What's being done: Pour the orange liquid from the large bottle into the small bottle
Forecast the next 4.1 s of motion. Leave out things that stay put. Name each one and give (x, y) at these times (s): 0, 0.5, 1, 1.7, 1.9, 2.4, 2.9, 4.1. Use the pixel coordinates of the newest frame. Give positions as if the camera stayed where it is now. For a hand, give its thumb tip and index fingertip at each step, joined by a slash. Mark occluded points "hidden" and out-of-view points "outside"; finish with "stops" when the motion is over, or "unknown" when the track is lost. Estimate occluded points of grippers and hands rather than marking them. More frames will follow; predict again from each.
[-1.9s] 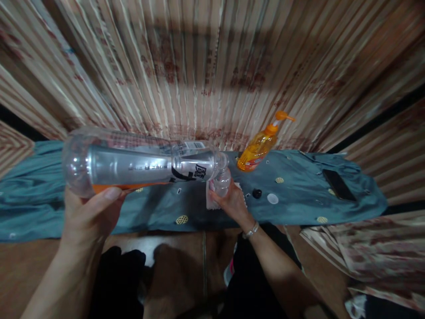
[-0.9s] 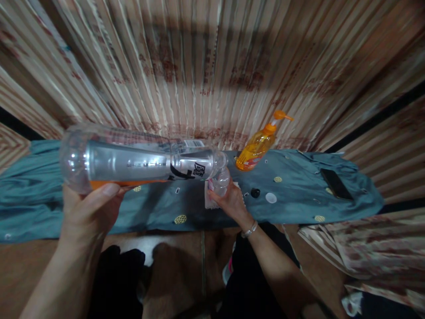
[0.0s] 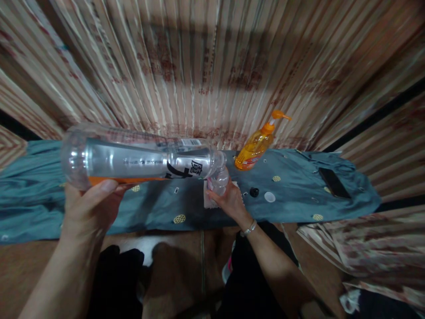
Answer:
left hand: (124, 177)/(80, 130) (123, 175)/(77, 128) (124, 176)/(75, 127) (128, 180)/(66, 123) (127, 177)/(77, 129) (124, 178)/(71, 127) (127, 180)/(84, 129) (129, 181)/(59, 125)

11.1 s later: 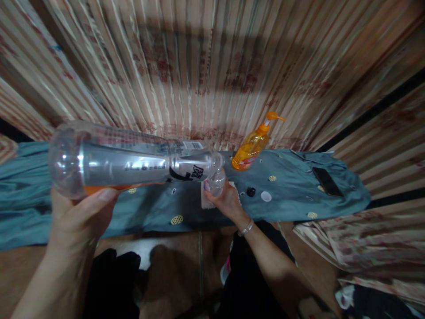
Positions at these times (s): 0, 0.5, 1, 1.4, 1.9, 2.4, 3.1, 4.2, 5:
left hand: (125, 188)/(44, 126) (126, 187)/(45, 124) (125, 186)/(50, 125) (125, 187)/(74, 136) (127, 187)/(64, 132) (126, 186)/(68, 132) (126, 188)/(63, 133) (129, 189)/(56, 128) (126, 189)/(63, 130)

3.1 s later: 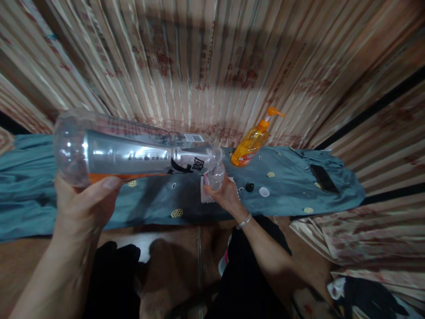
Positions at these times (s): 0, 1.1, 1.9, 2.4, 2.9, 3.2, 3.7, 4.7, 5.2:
left hand: (129, 177)/(65, 121) (131, 178)/(58, 116) (129, 177)/(65, 118) (130, 178)/(61, 115) (128, 177)/(65, 121) (129, 177)/(61, 118) (125, 177)/(61, 120) (127, 178)/(65, 117) (128, 176)/(61, 116)

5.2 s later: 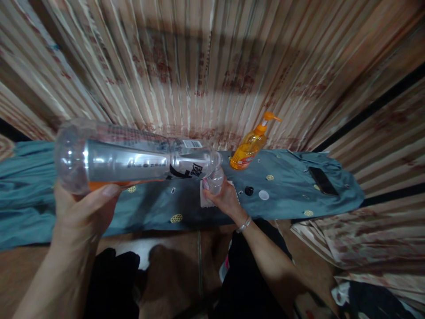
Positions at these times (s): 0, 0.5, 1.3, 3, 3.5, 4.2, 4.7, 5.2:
left hand: (129, 183)/(66, 127) (127, 182)/(71, 130) (126, 184)/(78, 132) unknown

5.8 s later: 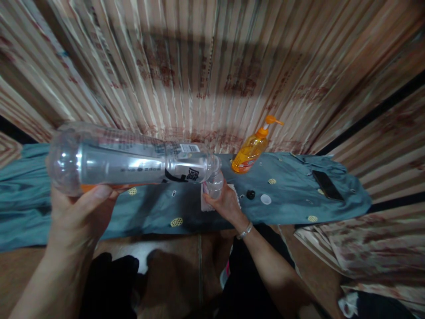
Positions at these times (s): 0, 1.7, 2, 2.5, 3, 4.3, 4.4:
large clear plastic bottle with silver label: (131, 163) (129, 160) (129, 160) (137, 161) (141, 163) stops
left hand: (119, 180)/(50, 126) (116, 179)/(56, 128) (117, 178)/(50, 124) (121, 180)/(82, 135) (124, 183)/(97, 157) (123, 186)/(89, 148) (123, 184)/(91, 146)

